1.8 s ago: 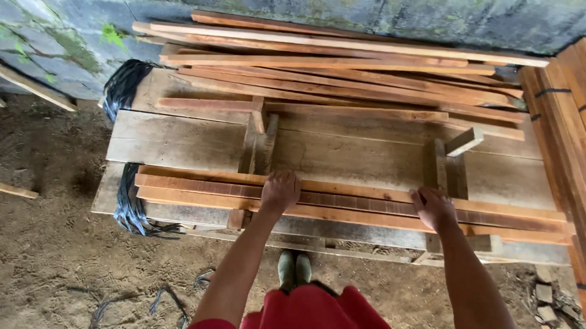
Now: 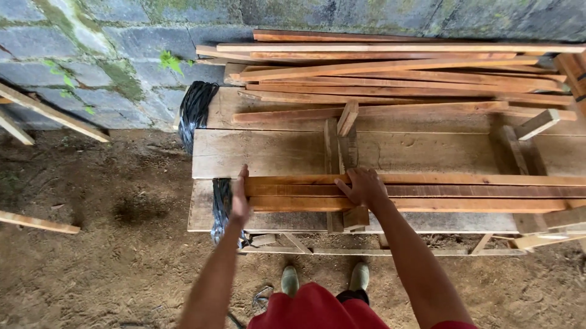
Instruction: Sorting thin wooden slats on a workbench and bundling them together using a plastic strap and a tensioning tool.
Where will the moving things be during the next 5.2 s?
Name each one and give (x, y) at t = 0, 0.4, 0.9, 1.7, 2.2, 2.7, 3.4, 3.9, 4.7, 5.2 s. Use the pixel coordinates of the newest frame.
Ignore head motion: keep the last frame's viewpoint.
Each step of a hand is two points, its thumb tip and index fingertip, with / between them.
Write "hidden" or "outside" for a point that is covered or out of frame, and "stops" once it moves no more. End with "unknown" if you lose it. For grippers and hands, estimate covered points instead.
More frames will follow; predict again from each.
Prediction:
black plastic strap: hidden hidden hidden hidden hidden hidden hidden (222, 198) (310, 195) (358, 157)
left hand: (241, 170)/(246, 160) (231, 173)/(244, 166) (252, 168)/(255, 157) (283, 178)/(282, 177) (262, 172)/(263, 168) (231, 201)/(222, 206) (221, 198)/(219, 200) (232, 191)/(233, 191) (320, 197)/(315, 192) (315, 229)/(313, 229)
right hand: (339, 180)/(353, 179) (343, 179)/(355, 178) (341, 180)/(351, 177) (351, 178)/(362, 177) (351, 176)/(365, 179) (349, 173)/(363, 180) (348, 175)/(359, 178) (348, 177)/(358, 175) (318, 176)/(310, 176) (348, 154)/(343, 148)

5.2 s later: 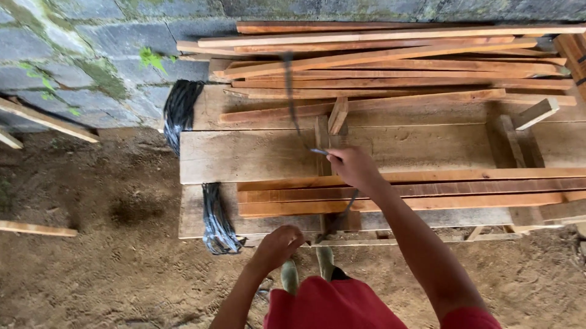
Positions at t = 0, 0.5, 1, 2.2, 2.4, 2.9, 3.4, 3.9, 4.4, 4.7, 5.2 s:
black plastic strap: (341, 163) (327, 172) (330, 179) (328, 192) (327, 179) (323, 184) (325, 169) (322, 173) (321, 182) (319, 183) (328, 177)
left hand: (302, 240)/(300, 239) (316, 223)/(310, 214) (311, 221)/(310, 211) (312, 245)/(322, 236) (317, 230)/(325, 225) (316, 164)/(330, 155) (329, 156)/(321, 167) (329, 162)/(325, 164) (318, 155)/(328, 169) (310, 157)/(317, 160) (287, 166)/(290, 170)
right hand: (330, 160)/(325, 154) (326, 167)/(321, 171) (319, 175)/(316, 176) (339, 188)/(322, 185) (334, 174)/(322, 168) (328, 157)/(327, 163) (331, 142)/(325, 145) (328, 149)/(328, 159) (333, 164)/(322, 157) (334, 163)/(324, 158) (357, 158)/(354, 157)

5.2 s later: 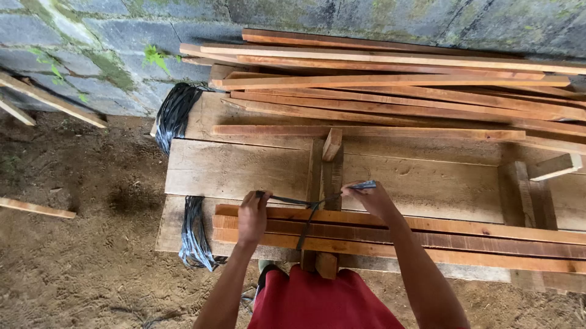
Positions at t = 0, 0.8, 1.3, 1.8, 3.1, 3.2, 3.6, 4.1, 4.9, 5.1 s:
black plastic strap: (311, 210) (300, 220) (304, 224) (303, 228) (303, 221) (304, 220) (305, 223) (300, 231) (304, 220) (302, 220)
left hand: (268, 194)/(272, 197) (288, 204)/(298, 219) (286, 218)/(294, 234) (290, 226)/(296, 242) (298, 203)/(291, 220) (300, 206)/(293, 220) (299, 204)/(295, 227) (294, 210)/(296, 227) (295, 210)/(294, 227) (297, 205)/(295, 223)
right hand: (345, 192)/(343, 190) (308, 163)/(311, 171) (286, 168)/(288, 180) (271, 187)/(283, 197) (312, 162)/(309, 170) (305, 162)/(308, 170) (280, 183)/(287, 192) (281, 183)/(289, 191) (276, 177)/(286, 180) (286, 164)/(297, 166)

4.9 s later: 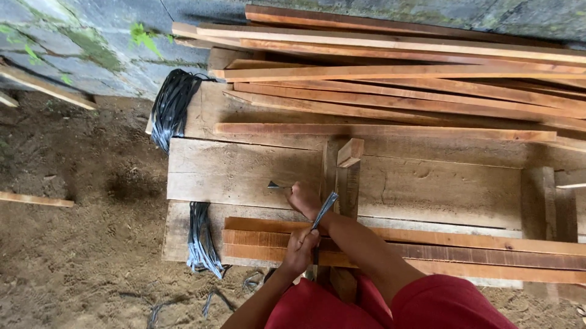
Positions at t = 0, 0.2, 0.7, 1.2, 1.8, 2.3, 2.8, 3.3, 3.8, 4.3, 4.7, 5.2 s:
left hand: (310, 231)/(309, 249) (311, 226)/(310, 245) (310, 201)/(306, 211) (302, 191)/(307, 203) (315, 211)/(308, 221) (319, 221)/(318, 218) (324, 228)/(318, 224) (318, 224)/(316, 220) (319, 224)/(315, 222) (312, 231)/(310, 224) (310, 225)/(309, 223) (319, 229)/(314, 221)
right hand: (285, 186)/(295, 187) (295, 172)/(306, 172) (339, 213)/(330, 217) (322, 236)/(317, 223) (322, 237)/(320, 231) (340, 224)/(337, 244) (306, 198)/(310, 221) (321, 235)/(317, 221) (321, 234)/(316, 220) (318, 233)/(318, 229) (317, 225)/(322, 225) (313, 206)/(308, 211)

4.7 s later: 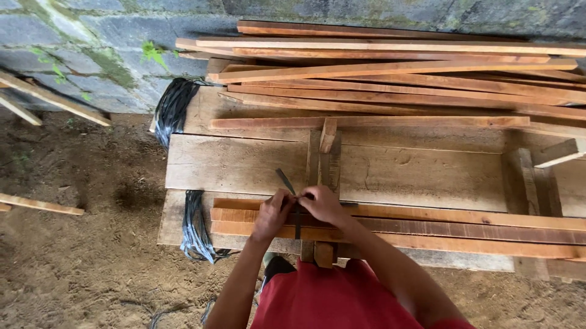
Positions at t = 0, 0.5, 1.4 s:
left hand: (292, 202)/(291, 200) (301, 206)/(296, 199) (300, 213)/(297, 216)
right hand: (298, 200)/(303, 202) (299, 190)/(295, 196) (287, 182)/(297, 182)

